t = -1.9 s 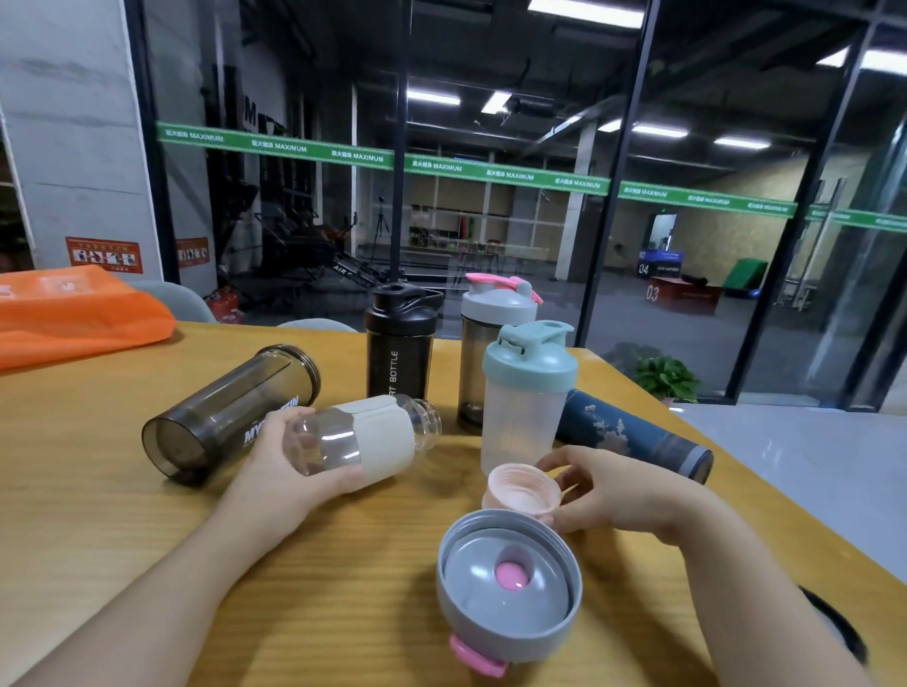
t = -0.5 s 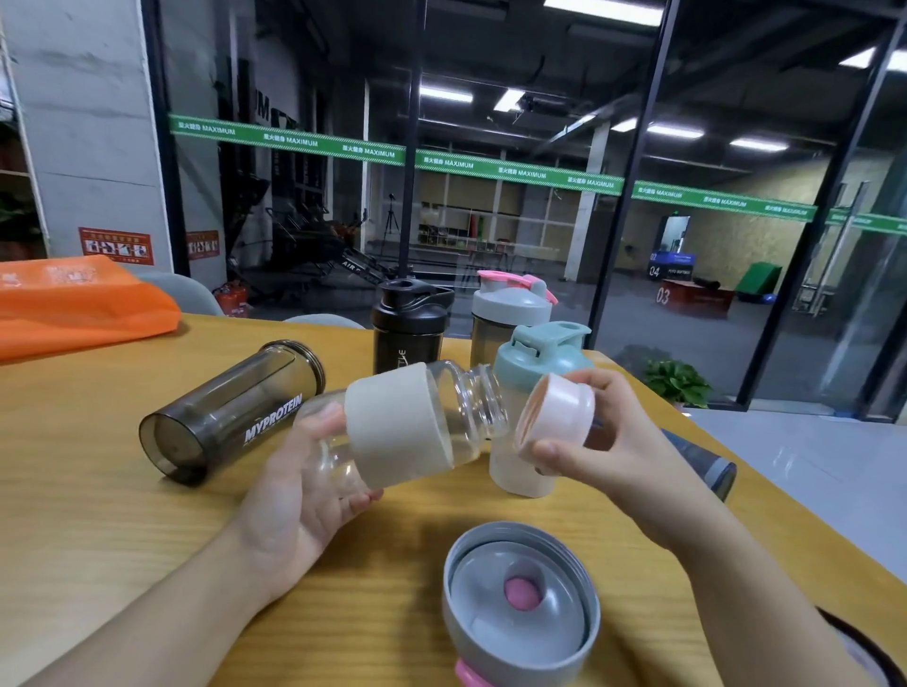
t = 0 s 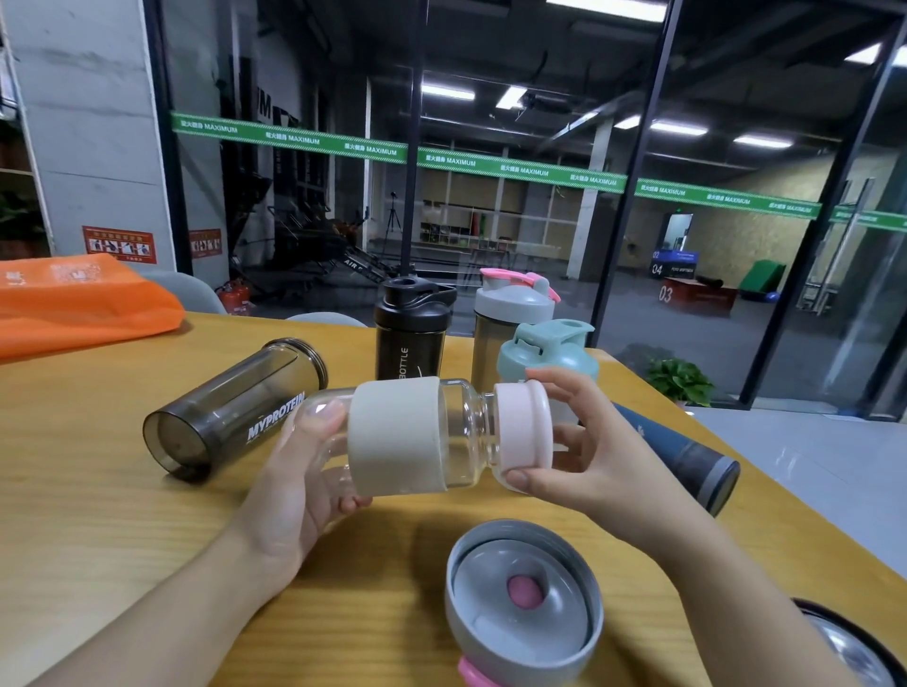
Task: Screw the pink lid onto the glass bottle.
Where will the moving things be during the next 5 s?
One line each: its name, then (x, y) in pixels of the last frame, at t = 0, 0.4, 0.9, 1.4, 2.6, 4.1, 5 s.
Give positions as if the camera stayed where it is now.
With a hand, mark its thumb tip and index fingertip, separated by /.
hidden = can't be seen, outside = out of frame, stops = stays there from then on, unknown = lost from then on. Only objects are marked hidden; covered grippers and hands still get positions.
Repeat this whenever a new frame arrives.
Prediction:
left hand: (342, 415)/(376, 406) (337, 409)/(369, 399) (341, 418)/(369, 403) (335, 410)/(363, 400) (348, 420)/(369, 400) (333, 408)/(362, 386) (335, 407)/(362, 390)
right hand: (503, 486)/(520, 373) (521, 476)/(509, 367) (543, 418)/(514, 433) (510, 477)/(514, 374) (518, 477)/(521, 370) (544, 427)/(503, 418) (530, 453)/(511, 385)

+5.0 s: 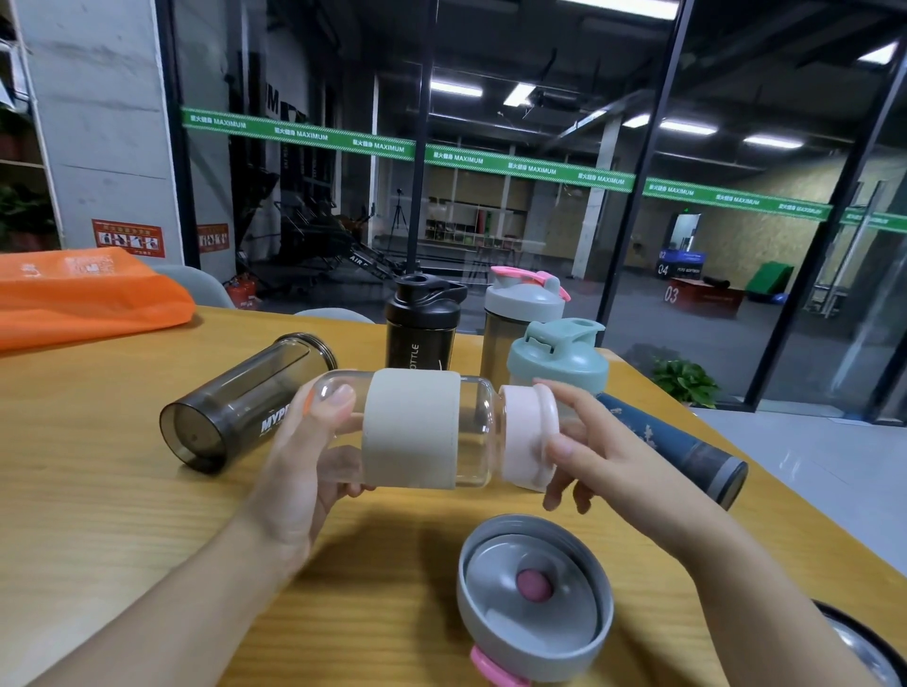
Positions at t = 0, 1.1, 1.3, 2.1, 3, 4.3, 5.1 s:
pale pink screw lid: (530, 436) (524, 432) (524, 435) (526, 441) (525, 444) (532, 448) (517, 423)
right hand: (544, 449)/(523, 382) (525, 492)/(523, 374) (533, 469)/(513, 395) (539, 454)/(514, 395) (542, 462)/(514, 401) (534, 439)/(519, 431) (508, 494)/(521, 364)

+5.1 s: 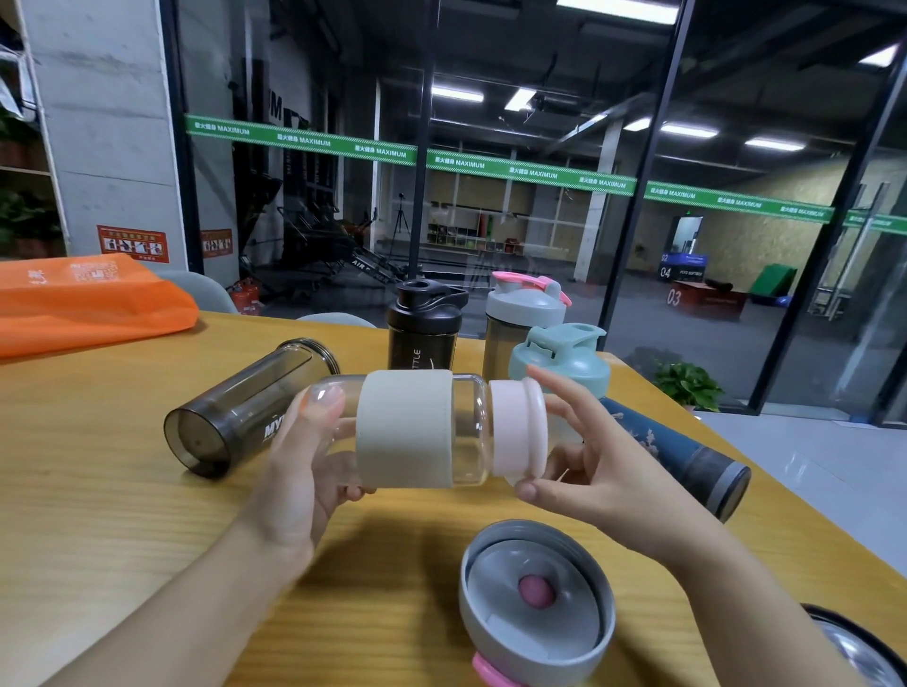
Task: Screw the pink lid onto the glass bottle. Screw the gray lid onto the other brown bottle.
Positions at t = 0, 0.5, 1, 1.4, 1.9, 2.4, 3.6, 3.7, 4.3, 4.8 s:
glass bottle with beige sleeve: (405, 429) (435, 429) (455, 425) (444, 444) (424, 433) (433, 443) (433, 414) stops
pale pink screw lid: (519, 429) (552, 420) (561, 368) (525, 378) (434, 342) (436, 355) (454, 340) stops
gray shaker lid with pink cap: (536, 602) (536, 602) (536, 602) (536, 602) (536, 602) (536, 602) (513, 538) (491, 506) (233, 376) (137, 361)
left hand: (342, 406)/(377, 393) (391, 415)/(409, 390) (446, 525)/(410, 391) (459, 513)/(417, 379) (450, 483)/(399, 414) (456, 485)/(404, 430) (414, 450)/(423, 466) (400, 426)/(437, 463) (261, 348)/(228, 329) (208, 352)/(116, 350)
right hand: (510, 499)/(522, 370) (546, 457)/(549, 369) (573, 412)/(564, 346) (544, 433)/(549, 345) (541, 407)/(530, 374) (560, 405)/(533, 382) (503, 470)/(494, 490) (498, 442)/(486, 462) (386, 396)/(357, 415) (336, 411)/(337, 420)

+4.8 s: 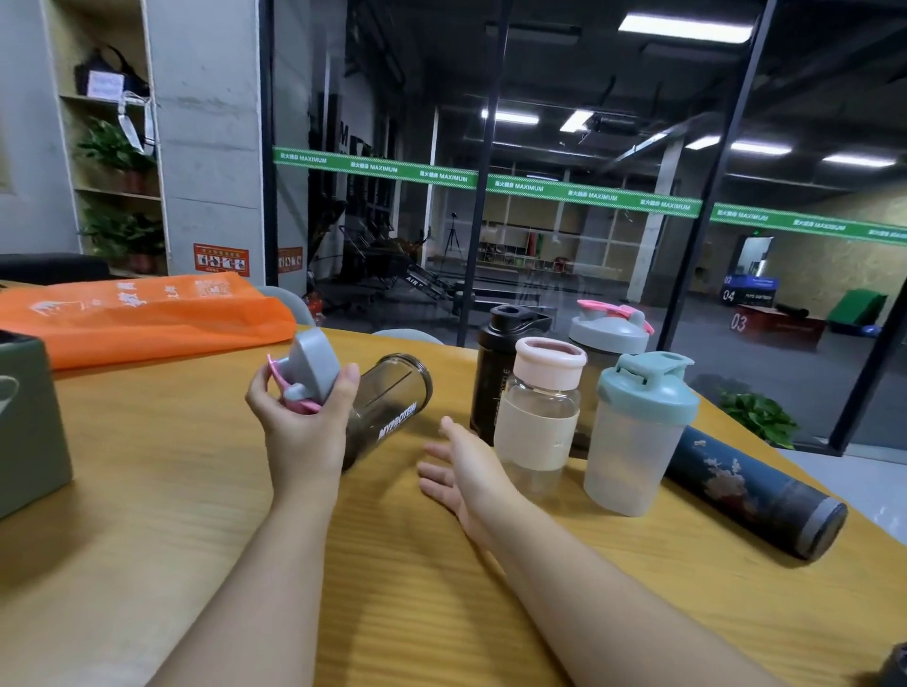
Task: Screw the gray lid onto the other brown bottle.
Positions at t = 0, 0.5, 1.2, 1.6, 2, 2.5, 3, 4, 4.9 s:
gray shaker lid with pink cap: (308, 371) (345, 391) (326, 392) (357, 406) (430, 427) (453, 446) (473, 446) (491, 456) (517, 457)
translucent brown MYPROTEIN shaker bottle: (380, 405) (422, 418) (426, 454) (494, 439) (555, 443) (570, 476) (575, 478) (597, 472) (603, 495)
left hand: (352, 365)/(276, 360) (356, 365)/(329, 373) (354, 375)/(284, 365) (362, 378)/(350, 383) (443, 416)/(443, 402) (481, 452)/(452, 388) (498, 473)/(453, 368) (518, 467)/(474, 377) (541, 517)/(484, 369)
right hand: (441, 421)/(435, 429) (398, 390)/(445, 381) (426, 469)/(471, 429) (517, 500)/(538, 434) (623, 472)/(598, 424) (646, 504)/(613, 463) (631, 463)/(599, 464) (641, 489)/(646, 439) (655, 463)/(611, 507)

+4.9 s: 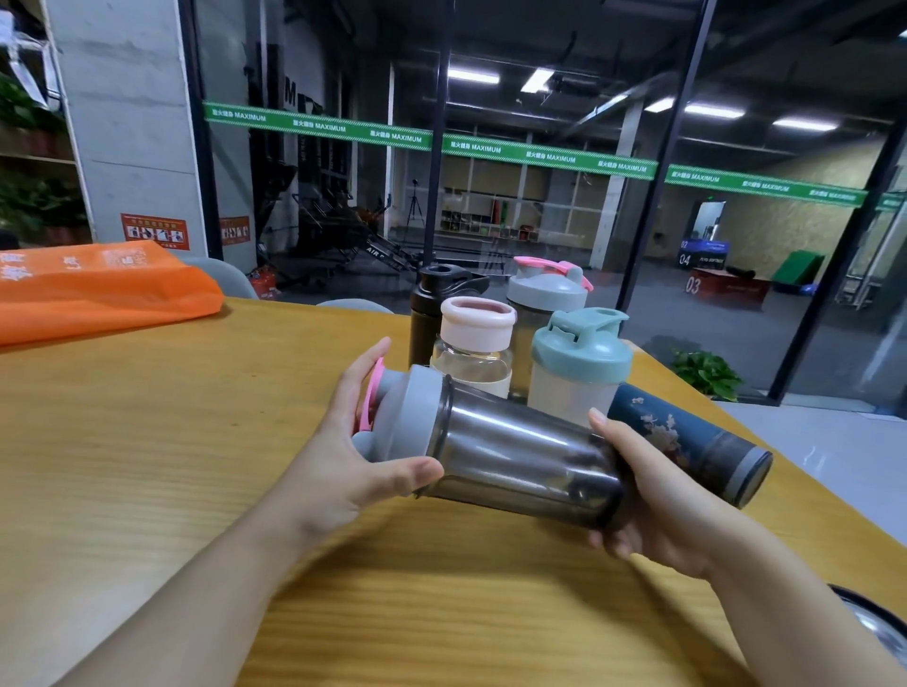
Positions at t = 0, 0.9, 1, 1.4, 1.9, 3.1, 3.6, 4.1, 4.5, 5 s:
gray shaker lid with pink cap: (404, 425) (379, 424) (381, 425) (390, 424) (378, 426) (388, 423) (376, 418) (378, 418) (390, 421) (378, 419)
translucent brown MYPROTEIN shaker bottle: (527, 459) (513, 432) (515, 433) (526, 447) (512, 440) (524, 445) (511, 431) (515, 432) (524, 446) (514, 435)
left hand: (443, 489)/(386, 329) (415, 423)/(384, 345) (410, 434)/(384, 343) (421, 447)/(384, 333) (398, 417)/(380, 338) (418, 418)/(386, 338) (396, 397)/(375, 336) (401, 401)/(376, 334) (413, 411)/(386, 333) (399, 404)/(372, 334)
right hand: (580, 423)/(540, 471) (607, 448)/(576, 406) (610, 429)/(572, 422) (617, 407)/(550, 476) (606, 508)/(570, 405) (612, 405)/(545, 464) (595, 489)/(574, 392) (598, 450)/(569, 414) (610, 410)/(550, 462) (593, 418)/(553, 410)

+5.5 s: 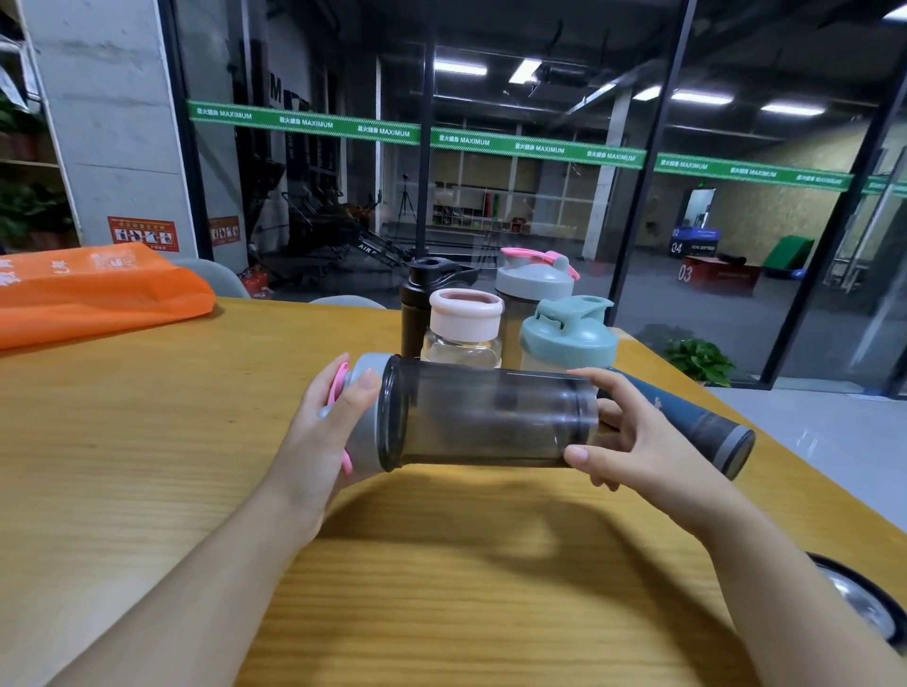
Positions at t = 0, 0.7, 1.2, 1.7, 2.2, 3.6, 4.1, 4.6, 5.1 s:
gray shaker lid with pink cap: (361, 414) (378, 408) (366, 403) (363, 416) (370, 417) (381, 325) (337, 292) (324, 291) (353, 290)
translucent brown MYPROTEIN shaker bottle: (490, 415) (512, 422) (497, 414) (489, 418) (499, 423) (493, 384) (402, 397) (340, 402) (351, 391)
left hand: (371, 371)/(362, 336) (399, 391)/(370, 326) (383, 390)/(350, 323) (375, 381)/(364, 342) (385, 392)/(372, 349) (417, 426)/(330, 315) (414, 386)/(363, 336) (366, 380)/(293, 349) (385, 374)/(313, 332)
right hand: (565, 455)/(560, 372) (589, 395)/(562, 449) (571, 404)/(545, 402) (542, 473)/(552, 366) (571, 440)/(556, 390) (573, 379)/(508, 424) (538, 395)/(481, 432) (570, 403)/(559, 402) (585, 404)/(584, 396)

